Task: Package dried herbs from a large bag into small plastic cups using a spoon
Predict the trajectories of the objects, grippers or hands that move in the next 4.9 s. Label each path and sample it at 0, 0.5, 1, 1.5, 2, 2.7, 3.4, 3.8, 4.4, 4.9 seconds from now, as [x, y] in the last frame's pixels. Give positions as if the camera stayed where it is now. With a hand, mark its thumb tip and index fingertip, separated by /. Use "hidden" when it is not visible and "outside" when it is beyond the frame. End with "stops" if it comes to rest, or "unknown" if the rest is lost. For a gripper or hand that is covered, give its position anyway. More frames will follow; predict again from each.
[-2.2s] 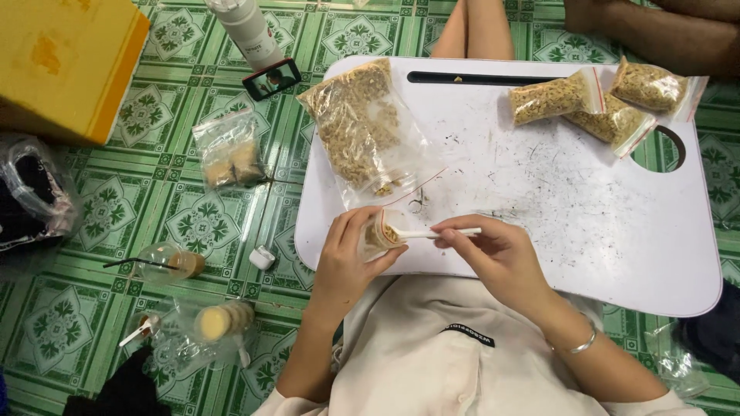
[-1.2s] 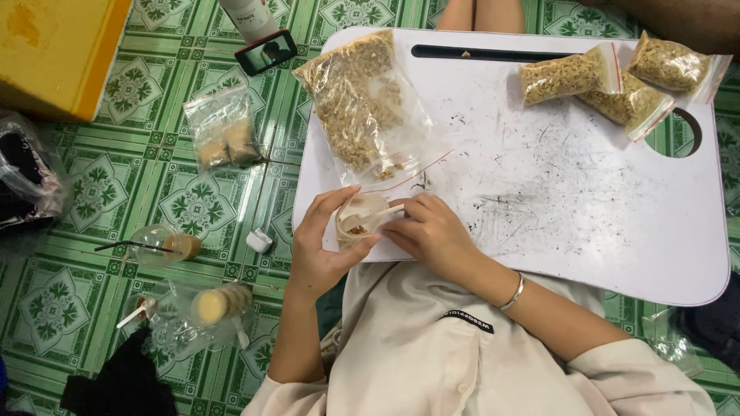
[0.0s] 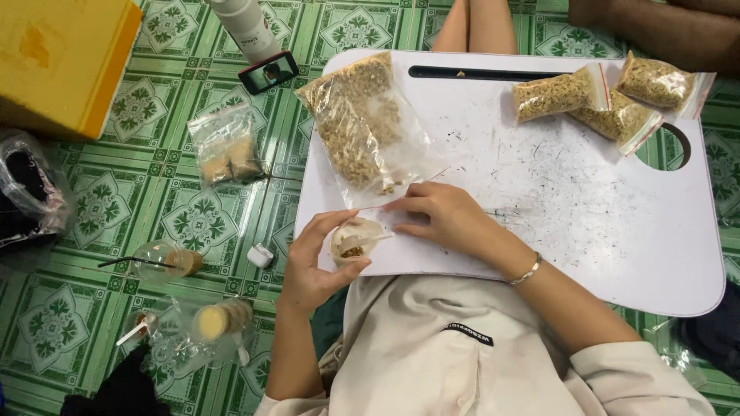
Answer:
small clear zip bag: [354, 242] [356, 245] [366, 248] [372, 248] [371, 246] [374, 247] [379, 242] [379, 245] [378, 236] [373, 222]
white plastic spoon: [368, 237] [372, 242] [387, 245] [389, 245] [386, 244] [384, 242] [389, 251] [420, 229] [402, 225] [398, 202]
left hand: [372, 265]/[354, 211] [374, 265]/[357, 213] [385, 270]/[371, 215] [389, 269]/[374, 216] [389, 270]/[375, 214] [393, 275]/[383, 216] [407, 255]/[379, 216] [400, 252]/[379, 217] [379, 248]/[374, 214] [374, 228]/[376, 212]
right hand: [398, 229]/[394, 211] [393, 223]/[392, 217] [394, 209]/[392, 204] [388, 207]/[379, 218] [428, 201]/[430, 194] [408, 255]/[379, 240] [423, 251]/[410, 246] [458, 216]/[455, 216] [416, 211]/[413, 213] [410, 182]/[400, 198]

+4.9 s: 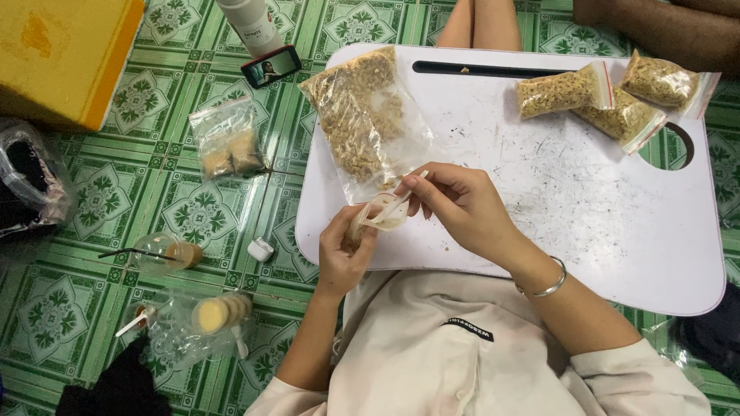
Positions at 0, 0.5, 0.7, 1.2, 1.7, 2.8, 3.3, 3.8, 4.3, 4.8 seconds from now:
white plastic spoon: [400, 199] [394, 210] [387, 219] [402, 210] [391, 222] [396, 222] [404, 211] [419, 203] [406, 208] [398, 215]
left hand: [376, 225]/[377, 209] [372, 220]/[373, 215] [372, 216]/[370, 213] [377, 224]/[372, 212] [370, 217]/[366, 214] [374, 221]/[363, 208] [366, 225]/[359, 204] [383, 226]/[380, 209] stops
right hand: [412, 179]/[402, 195] [404, 197]/[396, 208] [405, 217]/[397, 220] [415, 201]/[408, 207] [406, 218]/[400, 218] [417, 229]/[410, 227] [430, 211]/[422, 209] [428, 188]/[421, 192] [415, 196]/[410, 200] [413, 211]/[405, 210]

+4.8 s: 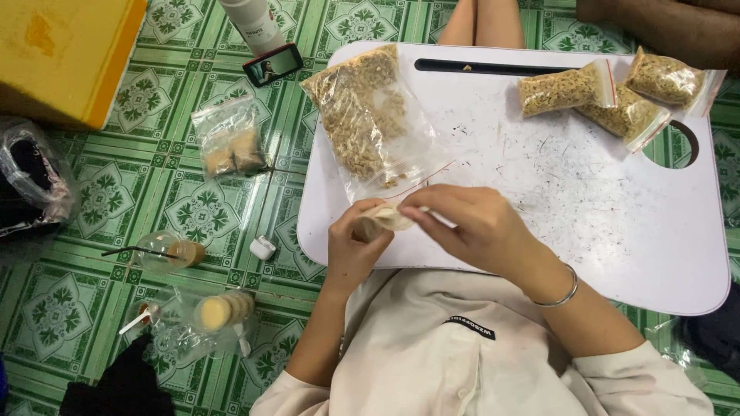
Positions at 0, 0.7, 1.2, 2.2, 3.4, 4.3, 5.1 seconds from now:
small clear zip bag: [380, 220] [408, 256] [431, 308] [369, 251] [350, 239] [389, 236] [399, 232]
white plastic spoon: [399, 213] [439, 225] [456, 256] [462, 162] [407, 177] [441, 180] [463, 215]
left hand: [390, 226]/[387, 205] [418, 297]/[441, 220] [420, 328]/[484, 298] [393, 244]/[392, 192] [385, 259]/[355, 200] [416, 275]/[395, 199] [422, 246]/[398, 206]
right hand: [414, 208]/[407, 207] [463, 199]/[454, 220] [485, 229]/[473, 246] [484, 178]/[483, 173] [421, 180]/[419, 176] [470, 198]/[466, 193] [502, 233]/[499, 224]

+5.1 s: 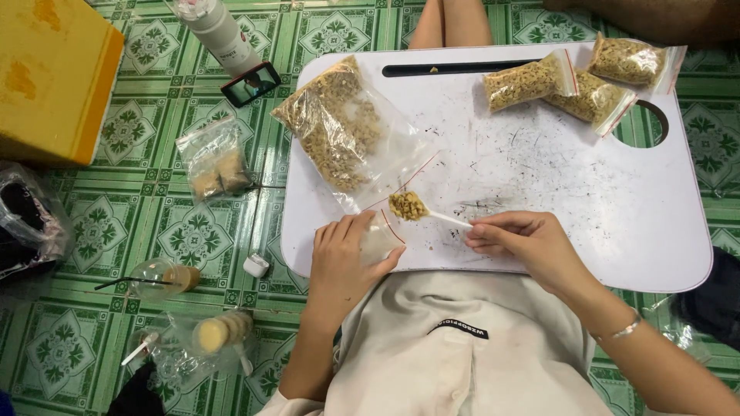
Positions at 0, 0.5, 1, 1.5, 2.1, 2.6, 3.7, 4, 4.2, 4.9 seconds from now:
small clear zip bag: [378, 239] [391, 236] [372, 245] [370, 237] [384, 233] [381, 239] [330, 256] [338, 256] [336, 249] [331, 240]
white plastic spoon: [441, 216] [428, 241] [404, 242] [448, 206] [427, 217] [458, 222] [409, 163] [391, 161] [377, 173] [365, 172]
left hand: [402, 250]/[375, 214] [414, 257]/[393, 215] [394, 262]/[376, 220] [404, 256]/[356, 209] [407, 243]/[377, 213] [401, 248]/[378, 211] [340, 238]/[337, 209] [338, 228]/[348, 206] [329, 222]/[343, 204] [323, 210]/[338, 198]
right hand: [479, 231]/[476, 222] [469, 246]/[464, 237] [453, 247]/[432, 242] [495, 195]/[486, 192] [459, 238]/[452, 233] [487, 219]/[479, 217] [429, 189]/[421, 180] [405, 183]/[400, 176] [389, 185]/[389, 179] [386, 177]/[378, 171]

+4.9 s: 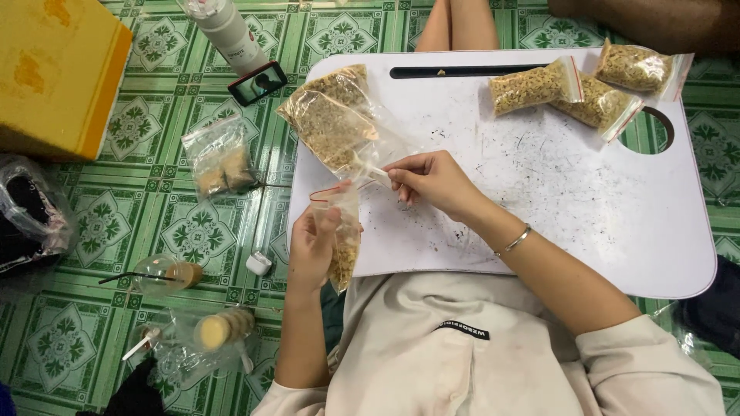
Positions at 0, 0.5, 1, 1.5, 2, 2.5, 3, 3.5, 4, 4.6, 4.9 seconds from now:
small clear zip bag: [340, 237] [336, 246] [324, 262] [352, 239] [363, 240] [373, 250] [357, 241] [370, 244] [363, 245] [344, 215] [348, 214]
white plastic spoon: [373, 170] [376, 171] [405, 177] [431, 208] [429, 233] [411, 244] [371, 233] [392, 236] [382, 234] [330, 179] [344, 173]
large zip bag of dried herbs: [345, 125] [345, 125] [345, 125] [345, 125] [345, 125] [345, 125] [345, 125] [345, 125] [345, 125] [355, 136] [375, 120]
left hand: [333, 207]/[347, 195] [342, 223]/[347, 210] [347, 245]/[335, 213] [373, 252]/[356, 204] [383, 256]/[371, 202] [395, 265]/[382, 208] [381, 259]/[358, 205] [400, 257]/[369, 205] [389, 242]/[357, 212] [345, 209]/[336, 193] [358, 207]/[348, 185]
right hand: [395, 176]/[387, 169] [392, 173]/[386, 170] [436, 190]/[427, 182] [466, 222]/[456, 212] [479, 250]/[465, 236] [423, 250]/[416, 237] [403, 277]/[400, 262] [395, 265]/[383, 256] [420, 230]/[438, 160] [376, 101]/[386, 112] [406, 82]/[405, 89]

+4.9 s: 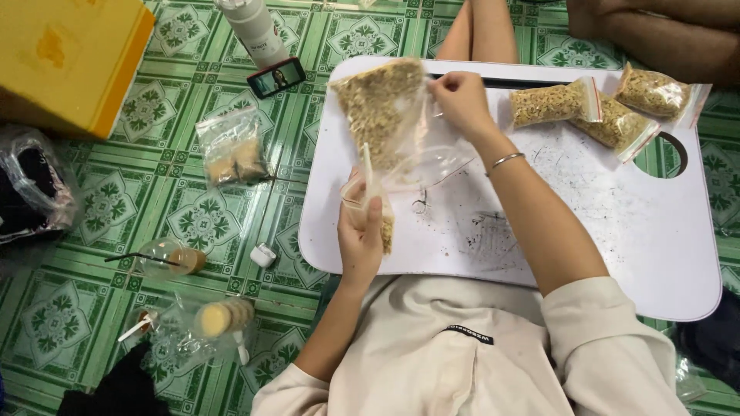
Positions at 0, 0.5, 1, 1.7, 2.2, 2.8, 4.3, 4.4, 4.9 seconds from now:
small clear zip bag: [369, 209] [394, 212] [402, 235] [403, 230] [407, 236] [421, 222] [415, 217] [416, 219] [433, 235]
white plastic spoon: [368, 169] [399, 209] [414, 224] [419, 225] [432, 210] [448, 192] [439, 205] [442, 210] [487, 206]
left hand: [379, 203]/[370, 181] [416, 223]/[389, 186] [430, 230]/[409, 200] [410, 253]/[407, 232] [430, 258]/[427, 242] [411, 254]/[407, 233] [435, 234]/[421, 214] [440, 239]/[425, 213] [455, 253]/[458, 213]
right hand: [430, 85]/[429, 93] [469, 138]/[428, 126] [426, 235]/[430, 234] [432, 224]/[435, 219] [433, 230]/[434, 224] [457, 202]/[461, 198] [451, 199]/[456, 194] [455, 208]/[455, 199] [545, 175]/[534, 179]

